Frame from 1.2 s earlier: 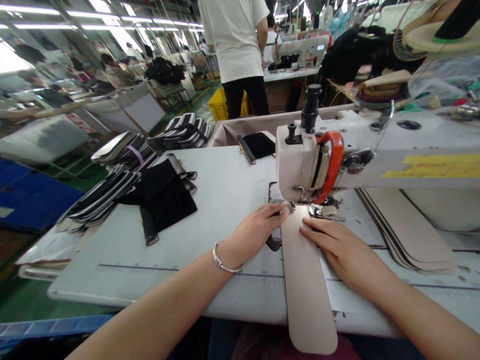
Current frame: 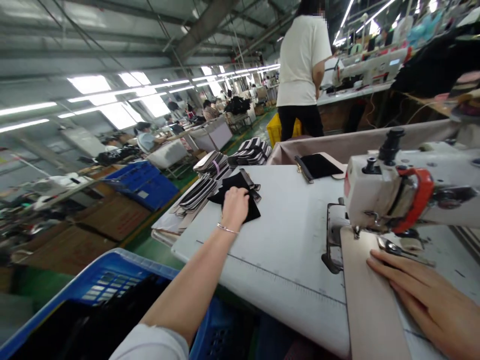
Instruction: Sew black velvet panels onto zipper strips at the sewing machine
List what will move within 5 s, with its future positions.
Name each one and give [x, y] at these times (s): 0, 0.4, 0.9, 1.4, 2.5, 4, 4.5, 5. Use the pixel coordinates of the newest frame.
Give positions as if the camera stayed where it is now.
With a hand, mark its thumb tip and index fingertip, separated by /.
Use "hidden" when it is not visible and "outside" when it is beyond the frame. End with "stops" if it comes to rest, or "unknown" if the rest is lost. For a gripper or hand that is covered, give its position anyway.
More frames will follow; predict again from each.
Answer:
beige rounded strip: [371, 300] [372, 307] [375, 306] [376, 309] [391, 322] [393, 319] [391, 316] [392, 312]
black velvet zipper panel: [234, 186] [237, 184] [298, 266] [328, 294] [347, 285] [350, 282] [349, 282] [353, 284]
left hand: [256, 198]/[259, 198] [244, 187]/[239, 183] [293, 198]/[292, 203] [339, 246]/[339, 246] [351, 231]/[348, 233] [356, 253]/[362, 240] [356, 251]/[361, 240] [355, 259]/[362, 247]
right hand: [398, 289]/[372, 265] [396, 282]/[368, 260] [389, 276]/[365, 260] [379, 271]/[360, 256] [382, 273]/[361, 252] [380, 272]/[360, 254] [379, 272]/[363, 256] [390, 284]/[369, 266]

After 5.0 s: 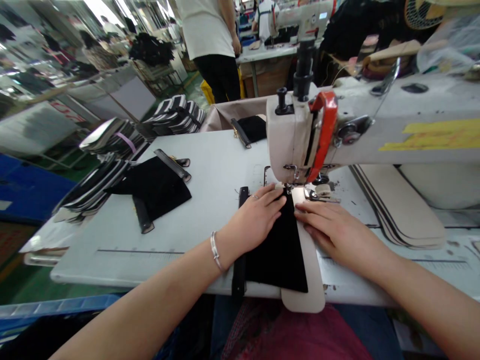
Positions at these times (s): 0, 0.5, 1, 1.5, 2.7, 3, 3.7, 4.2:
beige rounded strip: [310, 252] [307, 242] [306, 242] [305, 232] [302, 214] [300, 210] [299, 201] [298, 196]
black velvet zipper panel: [275, 248] [271, 231] [269, 232] [273, 237] [267, 203] [266, 200] [262, 183] [260, 173]
left hand: [284, 217]/[290, 205] [293, 301]/[304, 290] [294, 298]/[303, 291] [291, 229]/[297, 215] [290, 253]/[295, 251] [288, 250]/[294, 248] [288, 223]/[290, 222] [284, 209]/[286, 207]
right hand: [309, 230]/[295, 220] [329, 309]/[308, 294] [328, 313]/[302, 291] [319, 292]/[296, 274] [316, 267]/[296, 253] [317, 263]/[295, 247] [305, 246]/[294, 230] [301, 230]/[292, 212]

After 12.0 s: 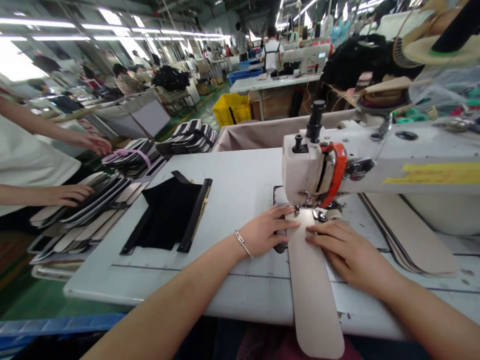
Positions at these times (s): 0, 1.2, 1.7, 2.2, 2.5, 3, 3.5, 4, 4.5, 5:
beige rounded strip: [312, 280] [309, 264] [310, 260] [310, 257] [310, 255] [309, 272] [311, 274] [324, 280] stops
black velvet zipper panel: [176, 213] [176, 213] [166, 199] [180, 225] [190, 218] [261, 258] [266, 268] [288, 283] [290, 280] [290, 278]
left hand: [288, 239]/[302, 226] [236, 218]/[244, 209] [182, 207]/[182, 206] [141, 221]/[146, 216] [177, 237]/[177, 230] [241, 220]/[243, 217] [263, 216]/[261, 211] [292, 218]/[291, 219] [292, 214]/[294, 215] [291, 213]/[291, 212]

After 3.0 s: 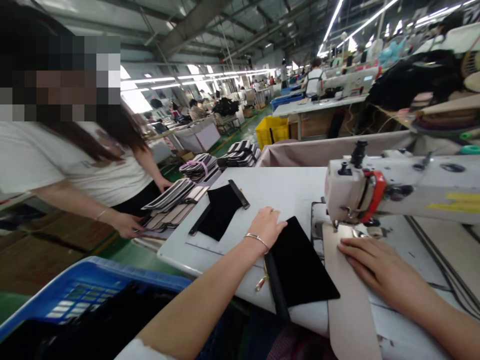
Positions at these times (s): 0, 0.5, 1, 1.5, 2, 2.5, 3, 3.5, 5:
beige rounded strip: [348, 290] [351, 291] [365, 299] [364, 295] [365, 297] [362, 294] [365, 299] [363, 295] [358, 279]
black velvet zipper panel: [298, 265] [303, 274] [325, 294] [327, 292] [327, 289] [319, 265] [325, 275] [319, 280] [318, 260]
left hand: [283, 226]/[284, 224] [304, 225]/[302, 221] [332, 233]/[330, 234] [331, 230]/[334, 231] [331, 229]/[331, 228] [340, 335]/[351, 332] [338, 283]/[344, 280] [332, 247]/[340, 239] [344, 324]/[353, 325]
right hand: [352, 265]/[340, 250] [353, 261]/[339, 248] [353, 260]/[341, 245] [354, 260]/[341, 243] [354, 261]/[340, 245] [362, 281]/[342, 259] [362, 282]/[342, 261] [361, 283]/[341, 260] [385, 336]/[365, 310]

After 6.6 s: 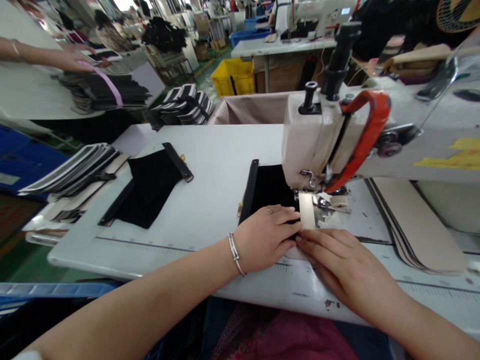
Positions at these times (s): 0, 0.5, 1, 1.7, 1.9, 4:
beige rounded strip: [307, 212] [306, 206] [306, 203] [305, 198] [305, 199] hidden
black velvet zipper panel: [267, 195] [269, 186] [268, 182] [267, 167] [266, 167] hidden
left hand: [298, 244]/[303, 229] [298, 223]/[297, 224] [292, 222]/[296, 224] [287, 203]/[296, 201] [285, 202]/[295, 202] [279, 213]/[289, 202]
right hand: [314, 260]/[296, 243] [313, 240]/[300, 230] [313, 239]/[298, 224] [306, 227]/[298, 209] [305, 226]/[298, 209] unknown

